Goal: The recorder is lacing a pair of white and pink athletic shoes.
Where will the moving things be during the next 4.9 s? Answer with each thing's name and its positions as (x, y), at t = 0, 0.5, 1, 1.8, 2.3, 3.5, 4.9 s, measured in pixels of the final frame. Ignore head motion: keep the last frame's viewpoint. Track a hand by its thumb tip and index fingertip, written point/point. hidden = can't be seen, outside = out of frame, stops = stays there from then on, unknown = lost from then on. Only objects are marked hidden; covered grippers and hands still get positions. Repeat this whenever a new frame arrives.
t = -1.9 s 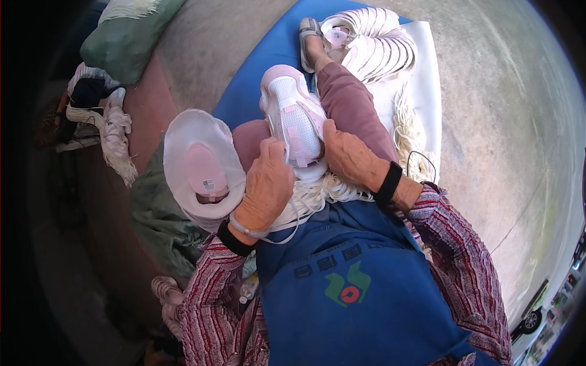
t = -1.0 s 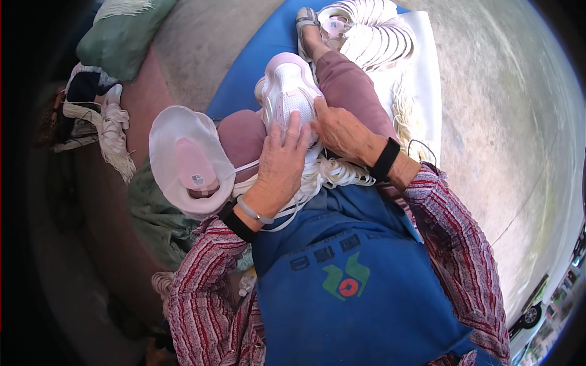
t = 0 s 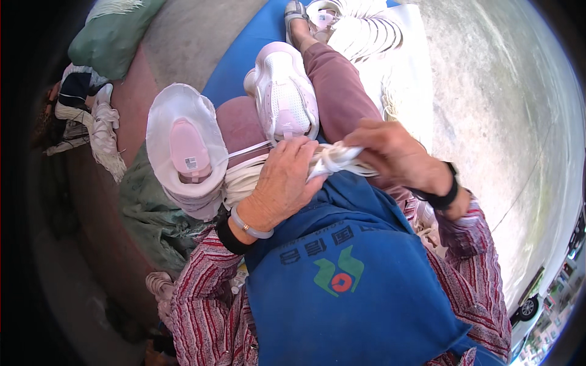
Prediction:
bundle of white shoelaces: (316, 163) (348, 163) (313, 170) stops
white shoelace: hidden hidden hidden (475, 145) (298, 130) (266, 96) (265, 128)
left hand: (317, 170)/(318, 142) (368, 178)/(374, 141) (371, 175)/(376, 145) (371, 176)/(379, 150) (322, 158)/(323, 129) (192, 196)/(200, 208) (227, 125)/(250, 121)
right hand: (355, 155)/(348, 149) (411, 155)/(406, 150) (398, 161)/(394, 151) (558, 159)/(559, 154) (330, 133)/(316, 121) (389, 53)/(380, 68) (354, 270)/(334, 290)

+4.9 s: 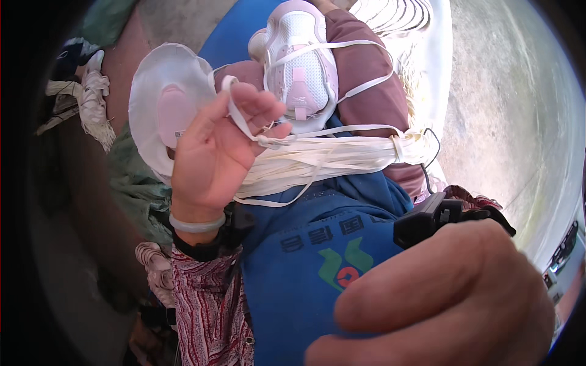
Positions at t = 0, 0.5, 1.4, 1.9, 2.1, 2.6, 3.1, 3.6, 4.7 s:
bundle of white shoelaces: (320, 159) (320, 159) (320, 159) (319, 148) (319, 145) (310, 151) (314, 147) stops
white shoelace: (270, 101) (257, 95) (472, 144) stops
white shoelace: hidden hidden hidden hidden (416, 133) (480, 154) (373, 117) (309, 113) (220, 112)
left hand: (216, 91)/(248, 88) (103, 162)/(149, 204) (304, 118)/(310, 102) (378, 163)/(397, 132) (373, 161)/(397, 126) (382, 168)/(397, 119) (338, 135)/(360, 135) (144, 87)/(154, 91) (285, 88)/(303, 84)
right hand: (389, 343)/outside (277, 191)/(270, 157) (433, 137)/(430, 134) (409, 150)/(406, 137) (435, 129)/(432, 121) (568, 151)/(567, 155) (427, 40)/(371, 6) (433, 119)/(429, 128) (314, 74)/(281, 59)

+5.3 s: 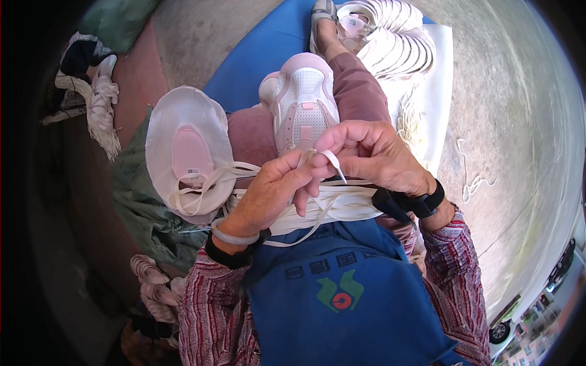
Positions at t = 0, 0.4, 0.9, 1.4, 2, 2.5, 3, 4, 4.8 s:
white shoelace: (247, 169) (252, 176) (249, 181) (307, 177) (310, 177) (307, 176) (307, 177) (308, 177) (301, 178)
left hand: (314, 161)/(326, 171) (303, 177)/(315, 187) (305, 185)/(313, 188) (296, 141)/(280, 133) (288, 138)/(276, 134) (302, 118)/(298, 107) (303, 112)/(301, 105) (300, 111)/(300, 105) (292, 124)/(286, 108)
right hand: (335, 167)/(317, 148) (397, 114)/(380, 117) (372, 133)/(356, 145) (329, 114)/(330, 110) (325, 113)/(326, 110) (325, 116)/(329, 113) (325, 111)/(327, 110) (322, 112)/(323, 108) (312, 111)/(311, 102)

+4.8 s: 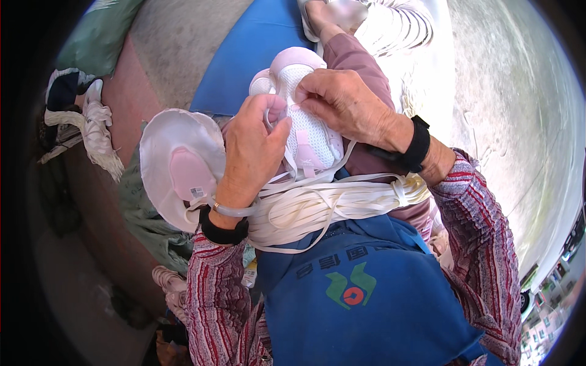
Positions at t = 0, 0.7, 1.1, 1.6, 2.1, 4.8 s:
white shoelace: (307, 180) (304, 180) (307, 180) (311, 179) (286, 166) (173, 173)
left hand: (288, 123)/(279, 107) (286, 114)/(282, 105) (288, 113)/(284, 104) (287, 112)/(282, 103) (265, 119)/(267, 120) unknown
right hand: (307, 106)/(304, 97) (310, 109)/(311, 102) (315, 107)/(315, 102) (319, 104)/(318, 96) (285, 121)/(278, 113) (338, 180)/(337, 158)

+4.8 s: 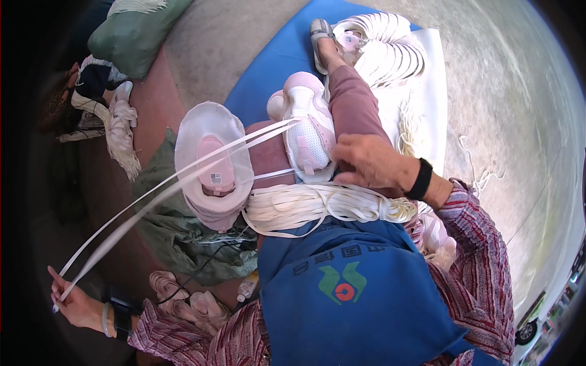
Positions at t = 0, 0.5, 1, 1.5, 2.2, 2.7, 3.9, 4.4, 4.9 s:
white shoelace: (197, 169) (272, 132) (305, 134) (298, 107) (306, 115) stops
right hand: (339, 175)/(339, 156) (309, 131)/(302, 110) (378, 69)/(356, 81) (497, 84)/(494, 63) (332, 109)/(331, 109) (341, 110)/(332, 104) (331, 113)/(330, 113) (329, 110)/(331, 111) (325, 111)/(330, 114)

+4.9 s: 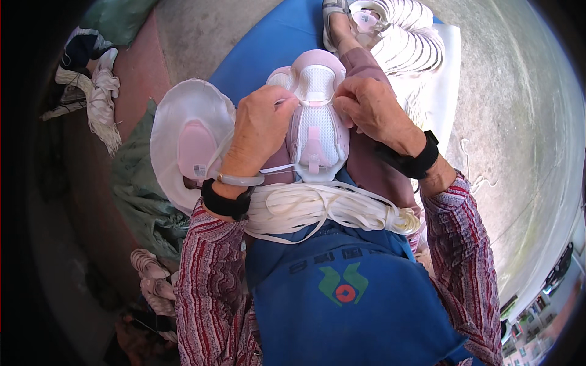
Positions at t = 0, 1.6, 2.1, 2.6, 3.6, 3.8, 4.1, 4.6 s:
white shoelace: (315, 103) (328, 103) (329, 110) (316, 104) (309, 100) (300, 100) (315, 141) (335, 161)
left hand: (295, 103)/(288, 99) (323, 114)/(316, 107) (328, 119)/(319, 114) (307, 123)/(301, 113) (283, 115)/(293, 99) (287, 118)/(292, 105) (304, 145)/(307, 154) (377, 269)/(380, 262)
right hand: (341, 106)/(345, 108) (345, 121)/(342, 110) (345, 127)/(340, 116) (328, 132)/(323, 118) (301, 118)/(312, 114) (299, 116)/(308, 114) (335, 300)/(358, 292) (346, 144)/(331, 164)

